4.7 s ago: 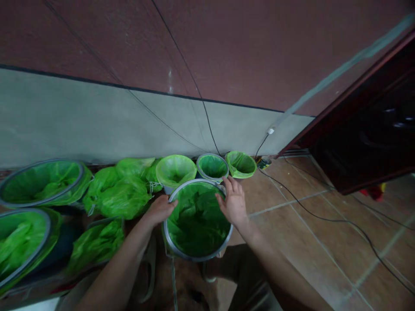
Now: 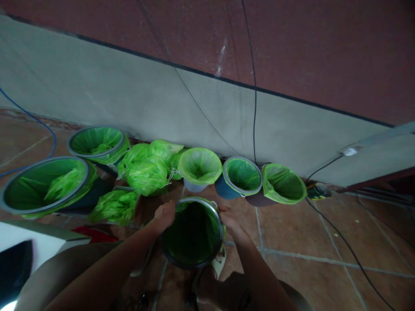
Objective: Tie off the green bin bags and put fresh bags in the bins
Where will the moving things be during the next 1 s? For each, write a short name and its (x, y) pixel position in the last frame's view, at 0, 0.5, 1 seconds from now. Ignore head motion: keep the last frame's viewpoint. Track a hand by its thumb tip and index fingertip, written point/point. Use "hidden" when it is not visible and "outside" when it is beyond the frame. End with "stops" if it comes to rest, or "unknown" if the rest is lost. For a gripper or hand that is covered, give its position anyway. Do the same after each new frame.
left hand: (172, 211)/(173, 208) (180, 205)/(183, 202) (172, 206)/(174, 203)

